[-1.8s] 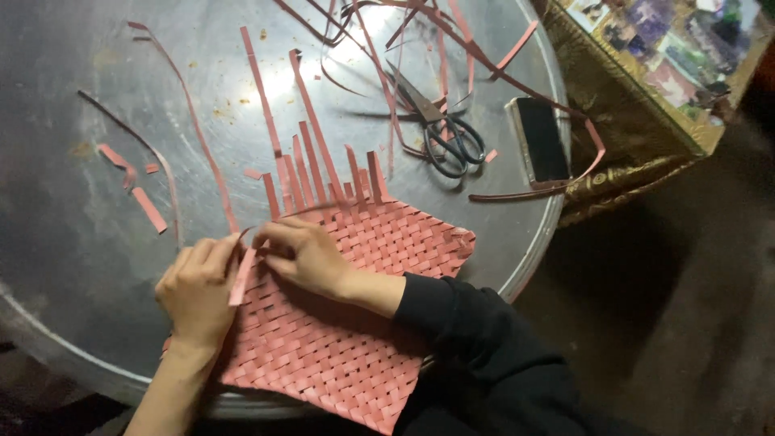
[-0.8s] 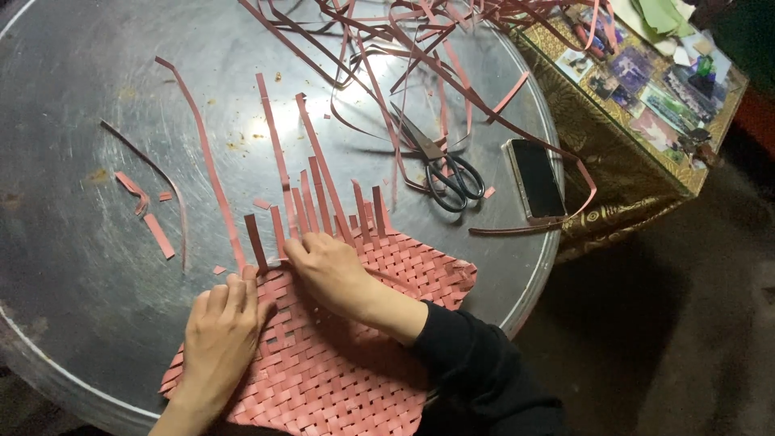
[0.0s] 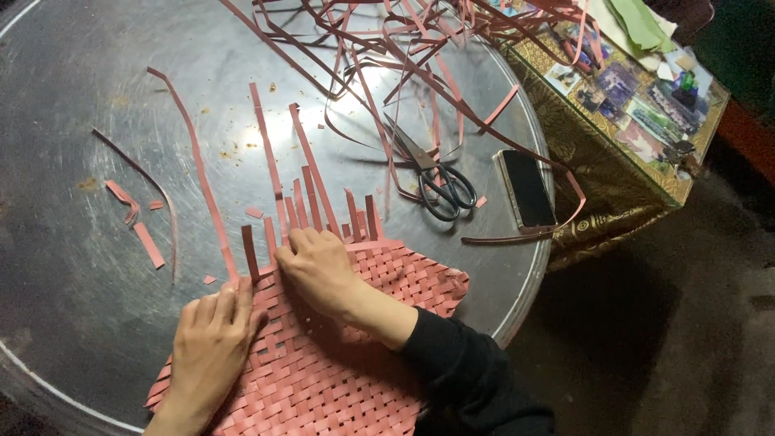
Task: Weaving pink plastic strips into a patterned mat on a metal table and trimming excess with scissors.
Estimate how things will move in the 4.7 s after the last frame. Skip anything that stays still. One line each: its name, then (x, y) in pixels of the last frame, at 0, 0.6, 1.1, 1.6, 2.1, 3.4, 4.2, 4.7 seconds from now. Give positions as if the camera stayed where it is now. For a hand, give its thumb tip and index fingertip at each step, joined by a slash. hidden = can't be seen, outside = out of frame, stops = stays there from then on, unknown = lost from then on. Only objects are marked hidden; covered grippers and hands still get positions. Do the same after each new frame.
pink woven mat with loose strip ends: (317, 349) (317, 347) (321, 346) (317, 345) (338, 340) (327, 349) (332, 343) (336, 341)
left hand: (262, 311)/(246, 279) (265, 306)/(249, 279) (269, 307)/(249, 279) (269, 310)/(260, 289) (260, 297)/(281, 286) (298, 281)/(295, 278) (285, 257)/(277, 258) (282, 260)/(291, 258)
right hand: (295, 253)/(293, 256) (294, 257)/(285, 270) (282, 301)/(297, 269) (292, 284)/(300, 267) (360, 248)/(357, 244) (352, 253)/(352, 248) (326, 220)/(307, 215) (283, 216)/(272, 202)

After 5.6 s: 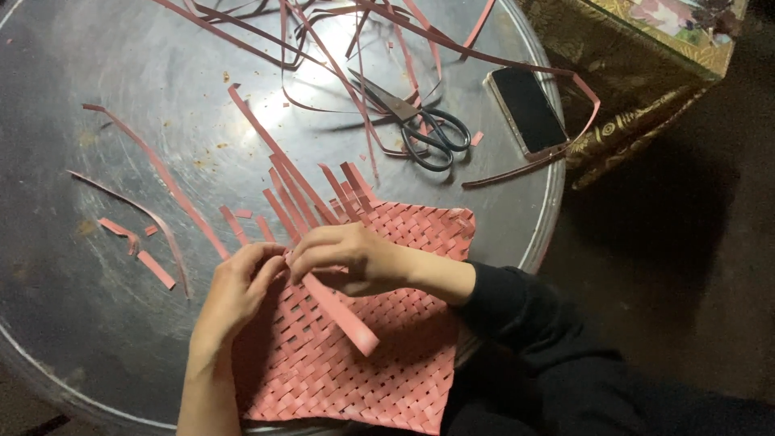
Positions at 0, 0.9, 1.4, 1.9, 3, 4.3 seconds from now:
left hand: (283, 256)/(286, 254) (295, 272)/(288, 260) (301, 273)/(307, 244) (324, 239)/(306, 247) (333, 239)/(335, 225) (343, 245)/(336, 234)
right hand: (306, 271)/(288, 284) (321, 265)/(315, 242) (318, 230)/(316, 231) (358, 190)/(360, 193) (357, 230)/(363, 224) (356, 236)/(359, 223)

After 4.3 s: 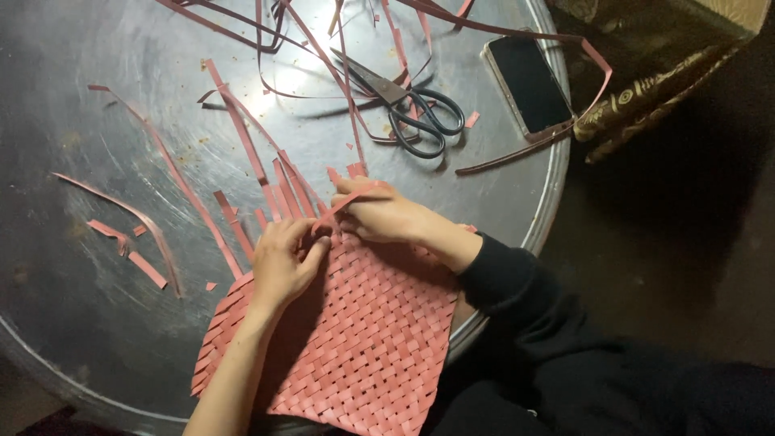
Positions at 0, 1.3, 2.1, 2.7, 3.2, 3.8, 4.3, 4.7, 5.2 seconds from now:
left hand: (329, 243)/(321, 231) (331, 253)/(327, 233) (336, 255)/(330, 238) (335, 258)/(329, 238) (336, 256)/(320, 237) (314, 226)/(312, 246) (326, 231)/(335, 238) (325, 236)/(332, 237) (338, 242)/(332, 236)
right hand: (342, 232)/(344, 219) (347, 217)/(340, 232) (356, 241)/(344, 229) (359, 241)/(344, 226) (340, 222)/(347, 222) (341, 238)/(346, 230) (346, 220)/(351, 221) (348, 221)/(347, 219) (355, 228)/(344, 230)

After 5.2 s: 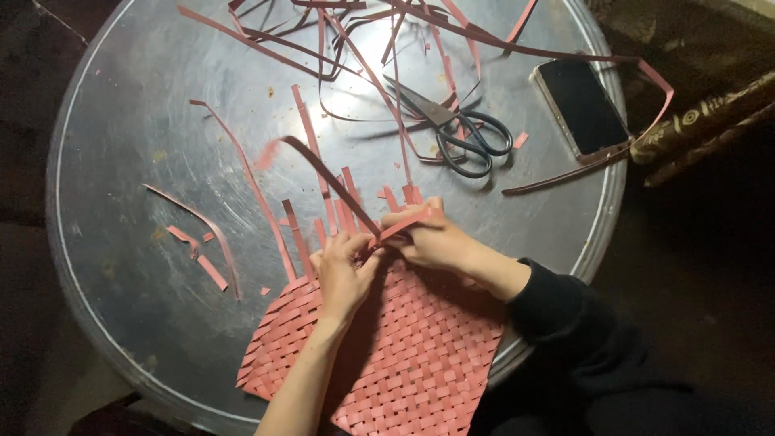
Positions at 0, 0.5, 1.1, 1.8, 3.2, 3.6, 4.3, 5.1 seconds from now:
left hand: (383, 254)/(378, 248) (383, 256)/(378, 258) (382, 261)/(378, 259) (391, 269)/(373, 261) (392, 269)/(376, 255) (394, 265)/(377, 255) (388, 267)/(373, 254) (383, 268)/(373, 253)
right hand: (400, 240)/(389, 242) (390, 247)/(387, 236) (386, 251)/(375, 248) (383, 248)/(387, 245) (393, 239)/(394, 238) (390, 242)/(392, 236) (409, 265)/(397, 261) (401, 274)/(391, 281)

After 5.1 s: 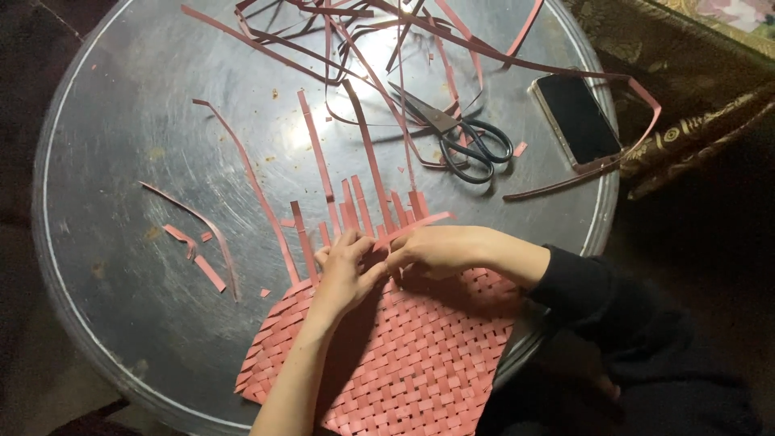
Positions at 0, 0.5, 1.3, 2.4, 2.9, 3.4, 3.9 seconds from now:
right hand: (407, 275)/(397, 282) (408, 272)/(391, 271) (403, 269)/(391, 268) (401, 272)/(401, 269) (417, 273)/(399, 278) (406, 280)/(388, 279) (402, 273)/(386, 266)

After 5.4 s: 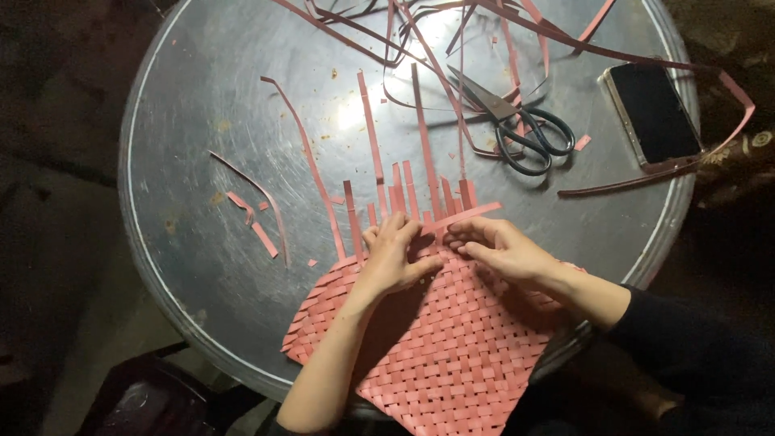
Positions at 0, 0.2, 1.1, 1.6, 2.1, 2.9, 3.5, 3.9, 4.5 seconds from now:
left hand: (440, 266)/(419, 245) (442, 266)/(421, 243) (441, 267)/(418, 247) (424, 244)/(416, 241) (404, 234)/(405, 237) (402, 236)/(409, 235) (398, 233)/(407, 234) (405, 244)/(412, 239) (412, 254)/(405, 230)
right hand: (466, 247)/(445, 229) (465, 249)/(443, 229) (449, 268)/(460, 241) (462, 266)/(446, 236) (432, 240)/(425, 227) (405, 211)/(402, 200) (418, 240)/(416, 235) (422, 264)/(410, 265) (424, 253)/(426, 242)

